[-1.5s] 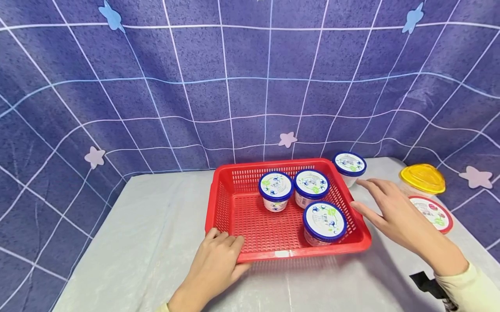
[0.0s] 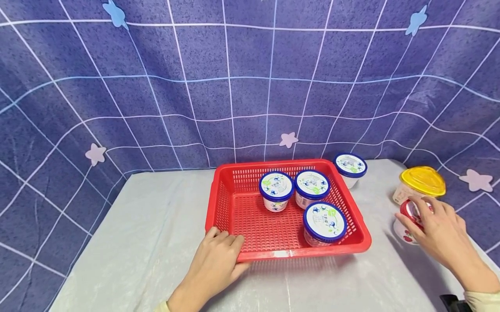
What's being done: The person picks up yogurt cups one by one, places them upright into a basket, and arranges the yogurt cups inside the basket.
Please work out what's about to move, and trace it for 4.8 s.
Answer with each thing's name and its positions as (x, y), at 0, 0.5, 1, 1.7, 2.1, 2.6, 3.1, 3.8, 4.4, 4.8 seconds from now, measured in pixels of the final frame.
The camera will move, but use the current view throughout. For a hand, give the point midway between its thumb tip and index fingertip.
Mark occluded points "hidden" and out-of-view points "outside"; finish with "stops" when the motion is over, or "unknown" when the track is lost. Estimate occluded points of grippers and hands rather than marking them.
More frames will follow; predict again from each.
red-lidded yogurt cup: (416, 222) (416, 221) (417, 224) (418, 225) (417, 224) (416, 217) (414, 210) (401, 197) (388, 189) (373, 187)
right hand: (398, 208) (395, 205) (398, 207) (399, 206) (398, 204) (400, 200) (397, 193) (385, 183) (372, 180) (358, 177)

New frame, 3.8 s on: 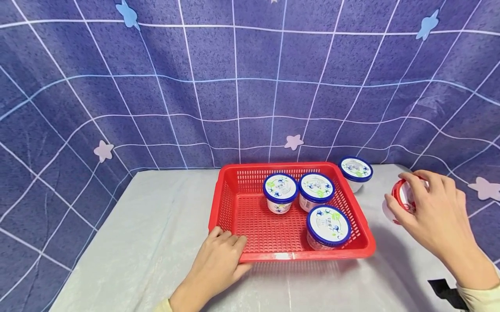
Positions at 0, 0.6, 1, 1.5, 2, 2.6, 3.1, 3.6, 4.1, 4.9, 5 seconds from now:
red-lidded yogurt cup: (407, 203) (395, 194) (382, 193) (363, 194) (342, 195) (318, 203) (299, 210) (291, 219) (288, 231) stops
right hand: (391, 188) (378, 185) (364, 181) (341, 182) (316, 189) (289, 197) (272, 208) (262, 221) (259, 233) (263, 232) (265, 232)

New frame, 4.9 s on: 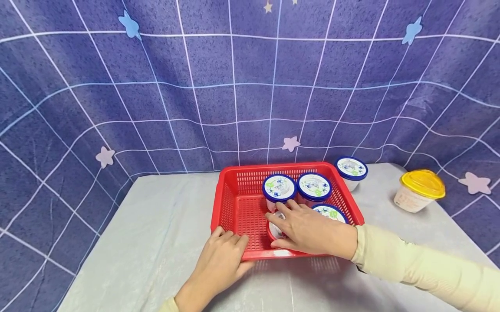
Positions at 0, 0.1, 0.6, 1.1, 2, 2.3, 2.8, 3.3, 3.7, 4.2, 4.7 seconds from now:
right hand: (262, 230) (264, 230) (270, 226) (293, 215) (307, 211) (316, 200) (342, 181) (383, 161) (395, 162) (406, 166) (403, 173)

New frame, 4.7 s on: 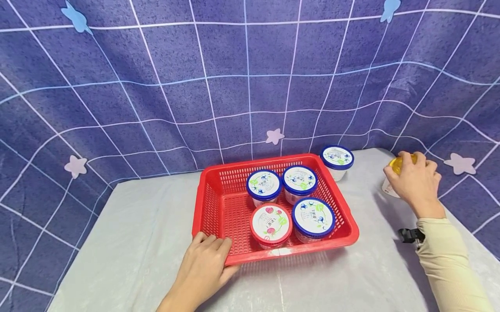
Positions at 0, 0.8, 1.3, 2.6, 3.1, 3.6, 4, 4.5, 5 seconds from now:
yellow-lidded yogurt cup: (404, 174) (404, 170) (400, 161) (370, 158) (361, 161) (321, 162) (288, 164) (269, 173) (233, 176)
right hand: (389, 160) (388, 158) (384, 149) (357, 152) (354, 154) (316, 154) (281, 158) (257, 163) (220, 170)

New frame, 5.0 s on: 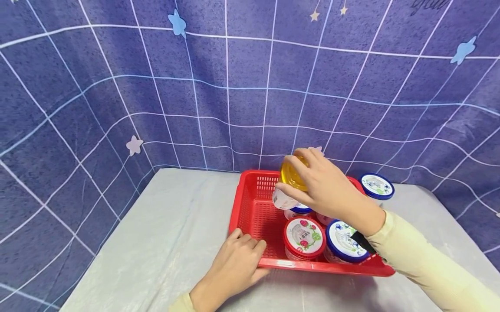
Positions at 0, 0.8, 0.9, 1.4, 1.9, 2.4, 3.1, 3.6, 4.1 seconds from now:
yellow-lidded yogurt cup: (294, 182) (264, 187) (262, 188) (263, 190) (262, 192) (263, 195) stops
right hand: (276, 174) (244, 185) (243, 187) (241, 185) (239, 188) (244, 190) (256, 184) (274, 187) (290, 186)

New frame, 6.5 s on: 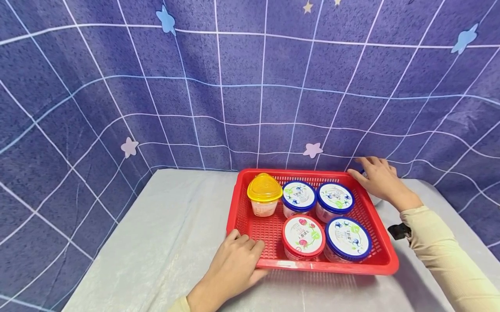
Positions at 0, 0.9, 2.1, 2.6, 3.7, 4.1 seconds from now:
blue-lidded yogurt cup: (376, 190) (376, 189) (377, 187) (383, 189) (392, 186) (389, 181)
right hand: (347, 165) (350, 168) (358, 171) (368, 168) (378, 168) (371, 164)

